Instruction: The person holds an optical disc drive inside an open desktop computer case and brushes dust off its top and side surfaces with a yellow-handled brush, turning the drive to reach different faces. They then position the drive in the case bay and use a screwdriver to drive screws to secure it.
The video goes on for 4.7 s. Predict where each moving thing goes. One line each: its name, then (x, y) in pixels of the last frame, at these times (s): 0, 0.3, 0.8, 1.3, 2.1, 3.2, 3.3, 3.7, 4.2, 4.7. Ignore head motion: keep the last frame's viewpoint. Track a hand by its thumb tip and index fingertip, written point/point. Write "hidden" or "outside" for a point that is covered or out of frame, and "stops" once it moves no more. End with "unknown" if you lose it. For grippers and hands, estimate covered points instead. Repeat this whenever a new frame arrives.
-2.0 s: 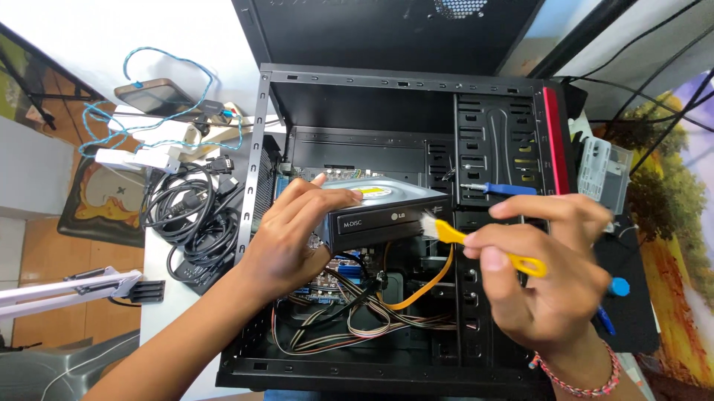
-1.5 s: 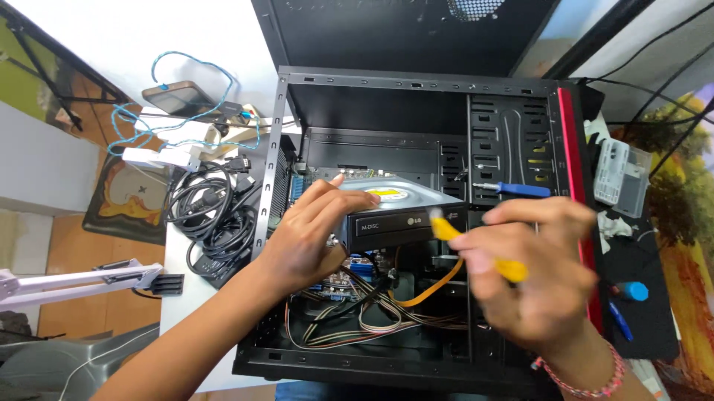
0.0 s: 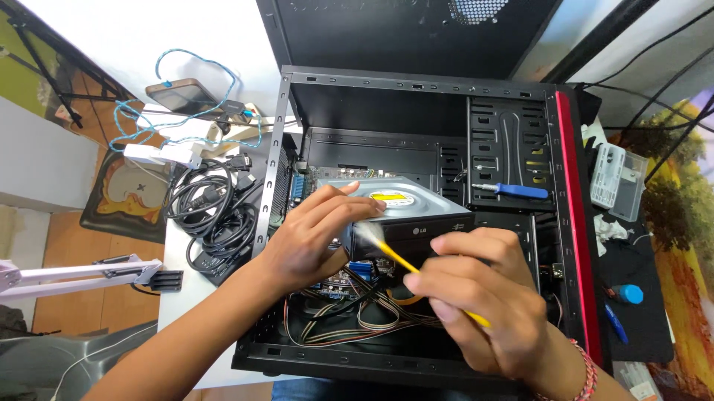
yellow-handled brush: (415, 271) (413, 284) (423, 278) (466, 267) (535, 229) (550, 238) (538, 239) (520, 256) (497, 259) (417, 286)
left hand: (342, 243)/(376, 209) (347, 244)/(376, 208) (340, 242)/(375, 208) (339, 241)/(374, 208) (343, 240)/(372, 205) (353, 233)/(370, 198) (354, 233)/(369, 197) (355, 233)/(369, 197) (353, 233)/(368, 197) (345, 235)/(366, 198)
right hand: (432, 295)/(420, 283) (435, 301)/(420, 289) (450, 298)/(432, 287) (486, 279)/(473, 272) (574, 224)/(547, 222) (570, 231)/(544, 230) (567, 235)/(542, 233) (552, 250)/(527, 249) (534, 253)/(512, 250) (435, 306)/(418, 286)

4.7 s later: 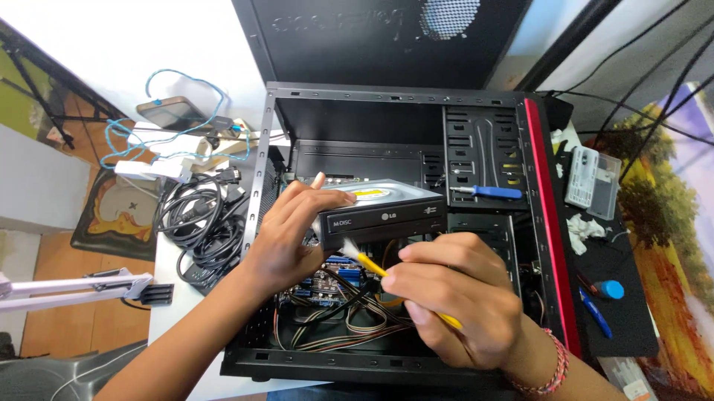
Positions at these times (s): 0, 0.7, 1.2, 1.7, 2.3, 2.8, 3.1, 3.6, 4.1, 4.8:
LG optical disc drive: (379, 209) (379, 212) (378, 209) (388, 218) (389, 213) (460, 215) (583, 211) outside (691, 211) outside
yellow-handled brush: (388, 276) (452, 248) (498, 200) (483, 265) (480, 264) stops
yellow-green and grey cloth: hidden hidden hidden hidden hidden hidden hidden hidden (529, 171) (566, 236)
left hand: (329, 238)/(346, 201) (325, 238)/(344, 206) (312, 237)/(343, 203) (327, 241)/(356, 210) (338, 241)/(370, 216) (396, 214)/(408, 184) (495, 191)/(538, 162) (655, 179)/outside (551, 195)/(534, 162) (603, 246)/(623, 236)
right hand: (407, 296)/(391, 278) (477, 249)/(463, 245) (520, 203)/(507, 190) (491, 282)/(493, 265) (428, 257)/(424, 214) (509, 268)/(531, 231) (628, 263)/(698, 242) outside (681, 244)/outside (711, 255)/outside

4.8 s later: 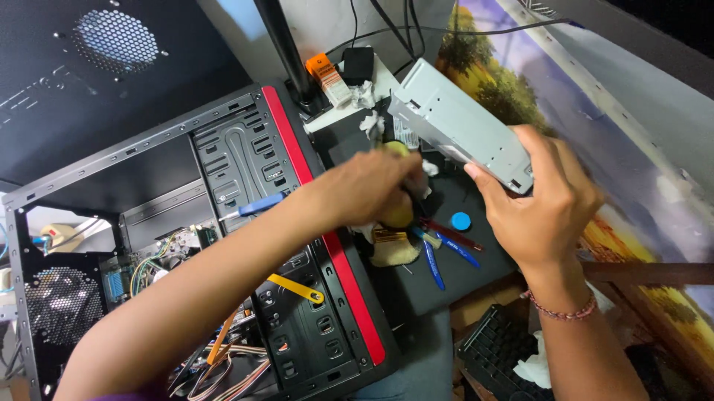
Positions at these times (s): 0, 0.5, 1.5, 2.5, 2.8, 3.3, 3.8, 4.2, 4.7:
LG optical disc drive: (461, 126) (380, 110) (341, 128) (329, 127) (330, 126) (316, 126) (329, 128) (331, 128) (336, 126)
yellow-green and grey cloth: (396, 187) (378, 188) stops
left hand: (398, 195)/(414, 174) (237, 137)/(202, 121) (187, 174)/(210, 176) (207, 193)/(189, 164) (191, 187)/(187, 158) (220, 192)/(227, 171) (239, 191)/(228, 171) (236, 200)/(221, 171) (203, 204)/(189, 182)
right hand: (473, 163)/(511, 139) (404, 137)/(424, 94) (366, 140)/(361, 103) (343, 144)/(330, 106) (342, 147)/(324, 111) (318, 154)/(305, 109) (332, 156)/(328, 120) (335, 154)/(329, 119) (341, 153)/(335, 118)

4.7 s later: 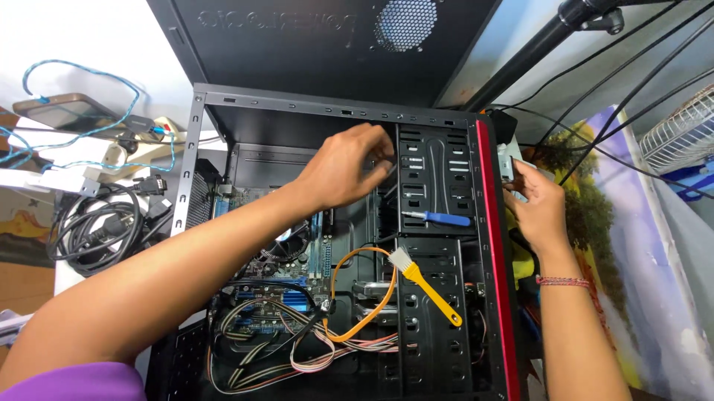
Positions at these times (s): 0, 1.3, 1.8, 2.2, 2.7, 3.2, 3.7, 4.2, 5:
LG optical disc drive: (504, 166) (393, 162) (390, 161) (393, 162) (394, 162) (391, 159) (392, 157) (393, 160) (401, 155)
blue-handled screwdriver: (440, 218) (440, 218) (440, 218) (440, 218) (440, 218) (440, 218) (440, 218) (440, 218) (513, 226)
left hand: (390, 174)/(387, 149) (400, 179)/(398, 145) (398, 179)/(396, 146) (399, 179)/(398, 145) (399, 180)/(397, 146) (397, 178)/(397, 144) (399, 179)/(400, 145) (397, 179)/(398, 145) (481, 215)/(500, 185)
right hand: (495, 190)/(506, 159) (504, 185)/(485, 178) (497, 193)/(490, 175) (504, 188)/(485, 179) (506, 186)/(480, 177) (500, 185)/(481, 175) (501, 185)/(482, 174) (500, 186)/(485, 171) (512, 239)/(522, 227)

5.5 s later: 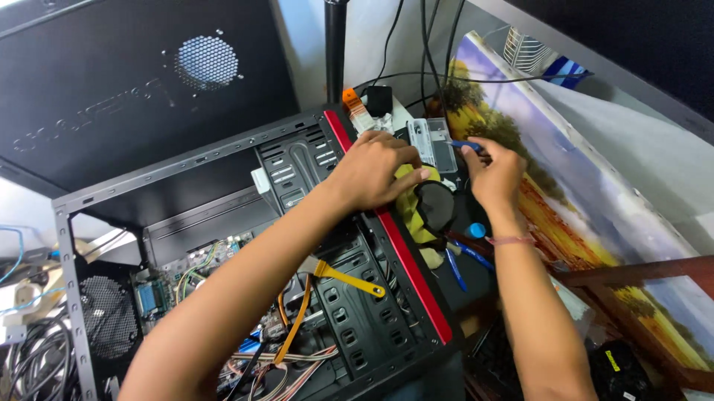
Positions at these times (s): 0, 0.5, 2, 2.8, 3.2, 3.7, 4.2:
blue-handled screwdriver: (466, 145) (457, 140) (391, 193) (282, 150) (289, 168) (294, 173) (295, 165)
left hand: (427, 175)/(411, 166) (437, 168)/(427, 120) (351, 198)/(353, 182) (256, 189)/(243, 182) (263, 188)/(243, 180) (262, 189)/(253, 178) (267, 193)/(247, 184)
right hand: (466, 146)/(471, 138) (459, 144)/(466, 132) (399, 203)/(402, 183) (254, 154)/(265, 151) (265, 185)/(269, 177) (266, 185)/(276, 174) (271, 181)/(273, 169)

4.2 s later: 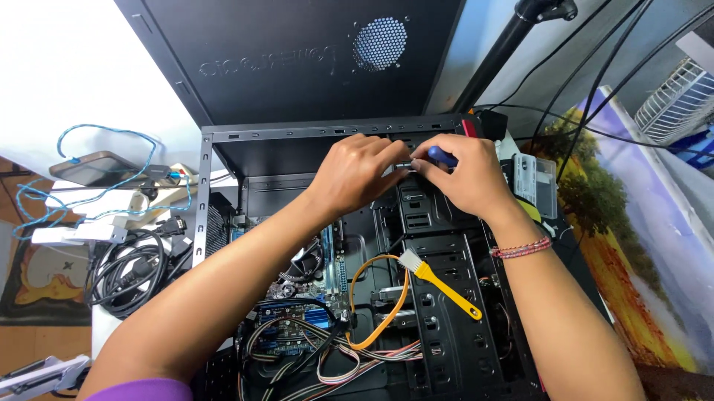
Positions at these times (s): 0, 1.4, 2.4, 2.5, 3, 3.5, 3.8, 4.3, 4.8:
blue-handled screwdriver: (437, 157) (432, 163) (432, 159) (435, 159) (427, 160) (421, 163) (426, 163) (427, 175) (430, 174)
left hand: (405, 175)/(395, 159) (406, 174)/(398, 161) (404, 168)/(400, 157) (404, 170)/(399, 158) (404, 172)/(398, 166) (403, 172)/(399, 167) (398, 168)/(395, 165) (386, 169)/(386, 161) (384, 174)/(386, 157)
right hand: (414, 164)/(418, 154) (412, 165)/(417, 160) (410, 168)/(417, 161) (410, 168)/(417, 161) (412, 168)/(416, 162) (413, 172)/(417, 162) (415, 170)/(417, 161) (413, 177)/(409, 167) (414, 178)/(408, 166)

